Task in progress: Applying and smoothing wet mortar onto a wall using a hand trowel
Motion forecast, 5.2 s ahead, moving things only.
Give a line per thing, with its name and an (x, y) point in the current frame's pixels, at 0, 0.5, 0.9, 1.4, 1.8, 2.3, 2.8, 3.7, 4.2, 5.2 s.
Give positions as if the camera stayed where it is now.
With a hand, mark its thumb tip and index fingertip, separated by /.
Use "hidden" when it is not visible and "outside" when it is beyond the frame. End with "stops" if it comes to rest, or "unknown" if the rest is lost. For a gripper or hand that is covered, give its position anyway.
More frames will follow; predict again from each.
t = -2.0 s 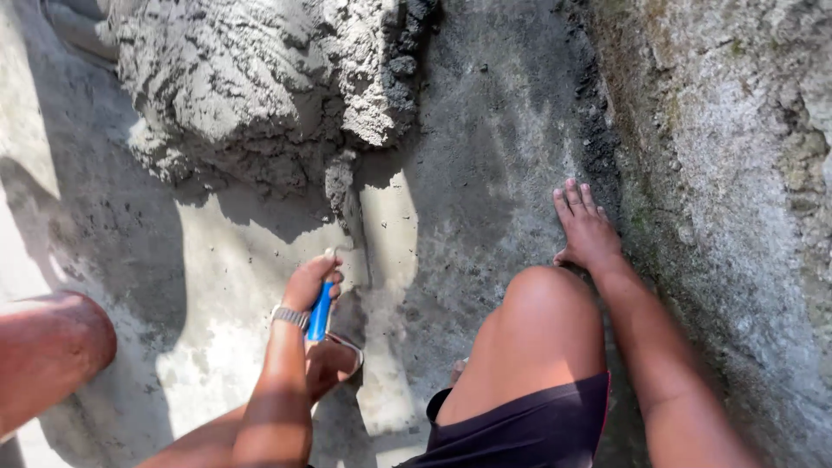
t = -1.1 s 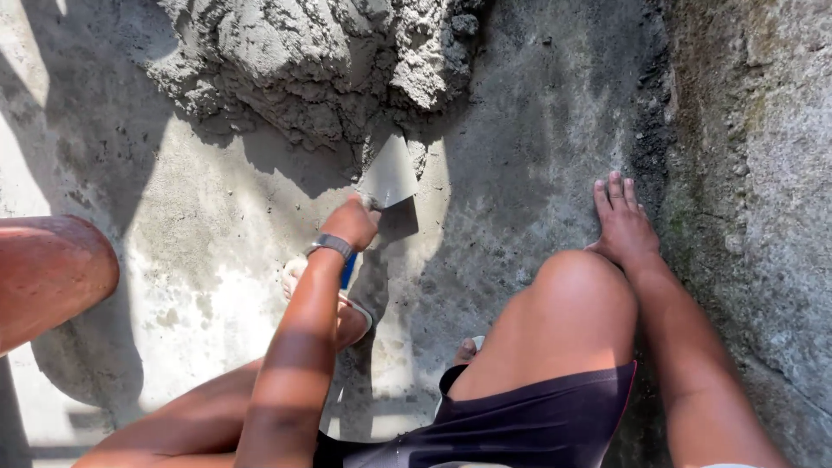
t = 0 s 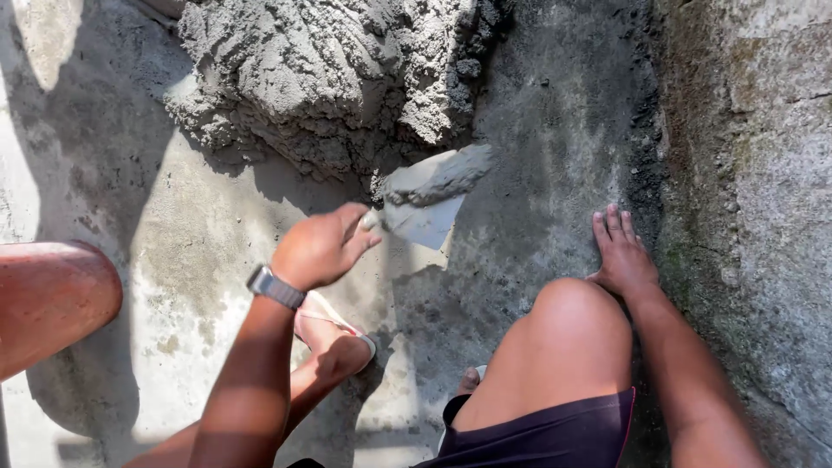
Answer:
hand trowel with blue handle: (406, 217) (457, 234) (350, 215) (374, 277) (381, 218) (425, 133) (450, 240) (418, 205) (431, 188) (391, 195)
left hand: (371, 239)/(367, 218) (447, 258)/(445, 266) (347, 237)/(332, 233) (354, 297)/(344, 292) (370, 240)/(356, 239) (392, 133)/(411, 143) (452, 284)/(439, 281) (390, 223)/(382, 207) (414, 214)/(405, 207) (371, 219)/(354, 217)

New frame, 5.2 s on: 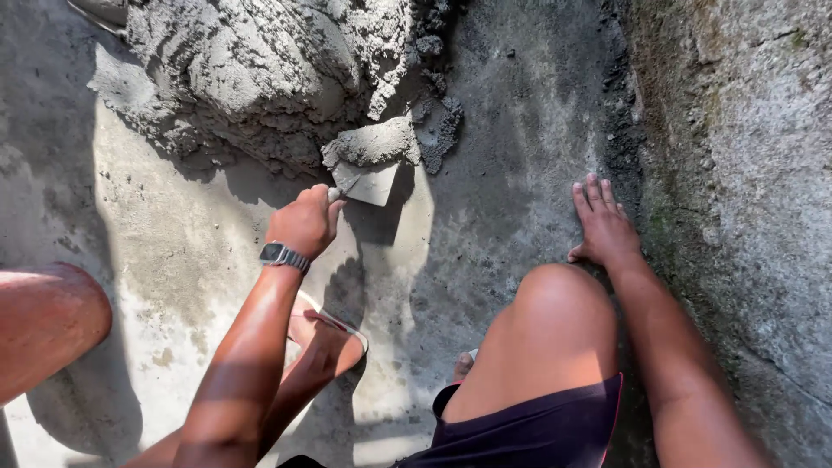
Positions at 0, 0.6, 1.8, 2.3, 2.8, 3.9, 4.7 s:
hand trowel with blue handle: (360, 179) (303, 75) (436, 64) (448, 177) (420, 116) (439, 106) (471, 191)
left hand: (341, 206)/(324, 205) (306, 111)/(315, 124) (387, 99)/(398, 64) (432, 208)/(426, 192) (417, 136)/(398, 132) (389, 143)/(391, 107) (471, 218)/(458, 200)

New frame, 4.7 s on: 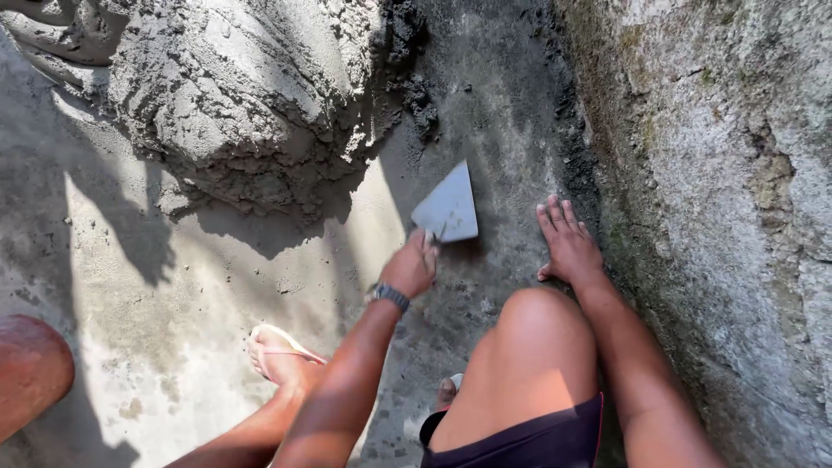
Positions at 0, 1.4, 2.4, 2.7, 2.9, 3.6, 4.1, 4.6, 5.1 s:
hand trowel with blue handle: (439, 224) (447, 217) (356, 228) (327, 257) (285, 200) (296, 202) (242, 192) (230, 208) (259, 255)
left hand: (441, 250)/(428, 232) (442, 242)/(435, 240) (347, 245)/(350, 243) (315, 287)/(305, 265) (271, 236)/(261, 227) (279, 235)/(265, 227) (219, 230)/(205, 216) (192, 250)/(183, 240) (202, 280)/(212, 287)
right hand: (543, 279)/(541, 210) (542, 278)/(541, 208) (543, 272)/(541, 210) (548, 261)/(543, 208) (550, 259)/(544, 211) (544, 277)/(541, 211) (543, 281)/(542, 211) (542, 280)/(541, 210) (533, 279)/(543, 209)

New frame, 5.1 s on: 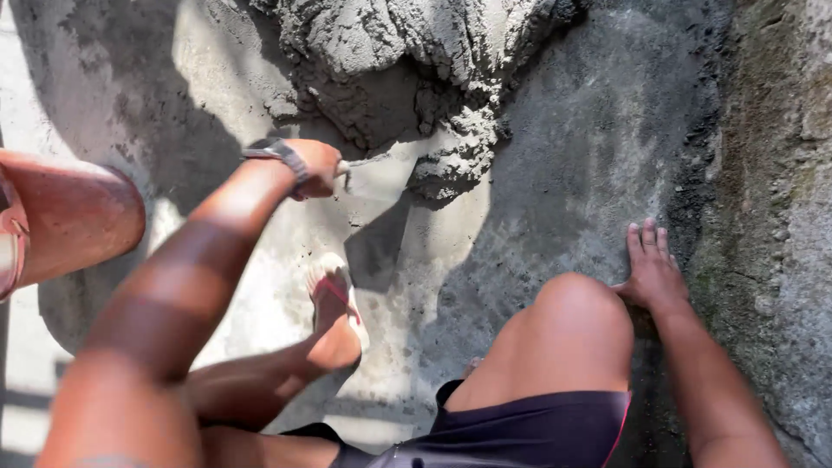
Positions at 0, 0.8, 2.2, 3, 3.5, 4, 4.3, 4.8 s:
hand trowel with blue handle: (370, 175) (318, 136) (396, 154) (349, 161) (355, 164) (339, 237) (371, 231) (327, 117)
left hand: (317, 180)/(320, 191) (283, 137)/(282, 140) (356, 167)/(350, 154) (349, 180)/(351, 188) (341, 174)/(361, 181) (343, 258)/(338, 270) (376, 238)/(381, 261) (335, 150)/(337, 157)
right hand: (601, 290)/(635, 225) (572, 407)/(630, 391) (612, 212)/(635, 194) (631, 212)/(648, 195) (630, 210)/(644, 190) (626, 207)/(640, 186) (628, 213)/(646, 190) (625, 217)/(644, 193)

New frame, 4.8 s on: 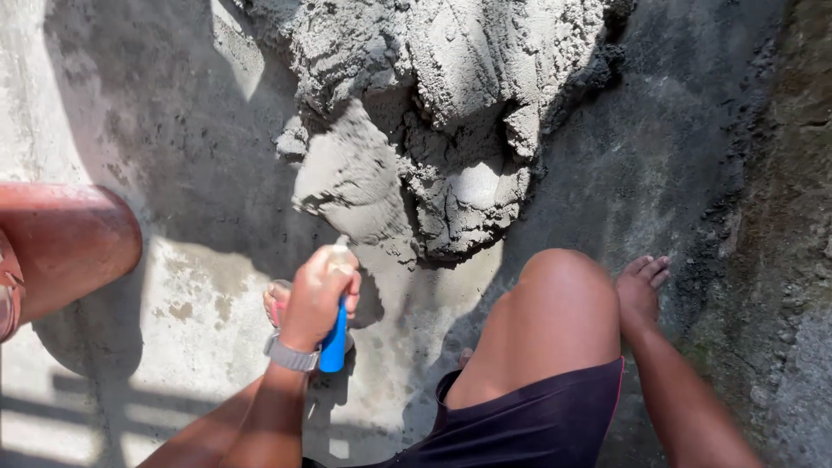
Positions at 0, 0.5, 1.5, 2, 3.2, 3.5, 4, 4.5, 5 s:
hand trowel with blue handle: (346, 227) (377, 233) (210, 140) (357, 256) (309, 185) (331, 236) (338, 282) (383, 228) (388, 225)
left hand: (354, 265)/(356, 271) (400, 261)/(408, 269) (303, 162)/(291, 167) (386, 291)/(378, 283) (312, 221)/(298, 216) (320, 264)/(313, 266) (343, 320)/(333, 316) (406, 249)/(401, 256) (397, 245)/(404, 266)

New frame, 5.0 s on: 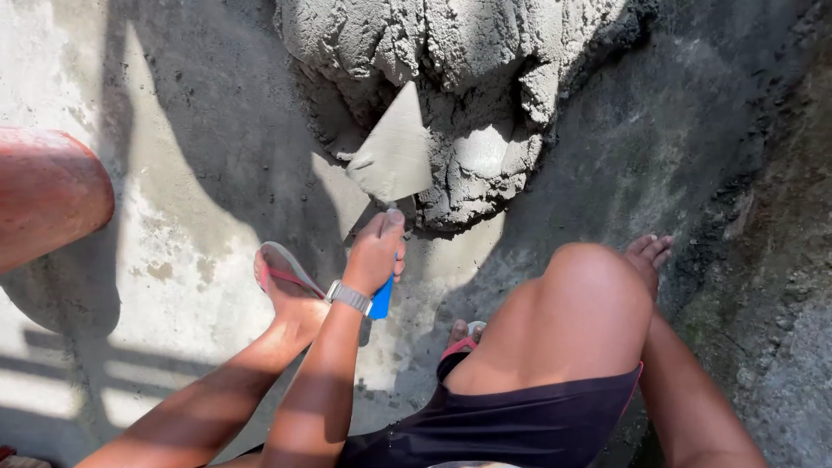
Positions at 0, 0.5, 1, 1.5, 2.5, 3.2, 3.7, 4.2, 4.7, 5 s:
hand trowel with blue handle: (389, 189) (343, 254) (365, 235) (331, 253) (124, 167) (390, 237) (357, 244) (387, 209) (369, 223) (340, 250)
left hand: (398, 212)/(403, 234) (346, 276)/(358, 301) (399, 257)/(389, 267) (346, 272)/(351, 296) (219, 213)/(195, 193) (426, 255)/(420, 264) (390, 250)/(384, 264) (392, 251)/(377, 245) (391, 250)/(384, 260) (359, 274)/(357, 288)
right hand: (625, 254)/(653, 236) (625, 258)/(653, 240) (632, 254)/(649, 237) (638, 252)/(653, 234) (629, 260)/(654, 239) (606, 254)/(649, 241) (618, 256)/(652, 242) (623, 256)/(654, 240) stops

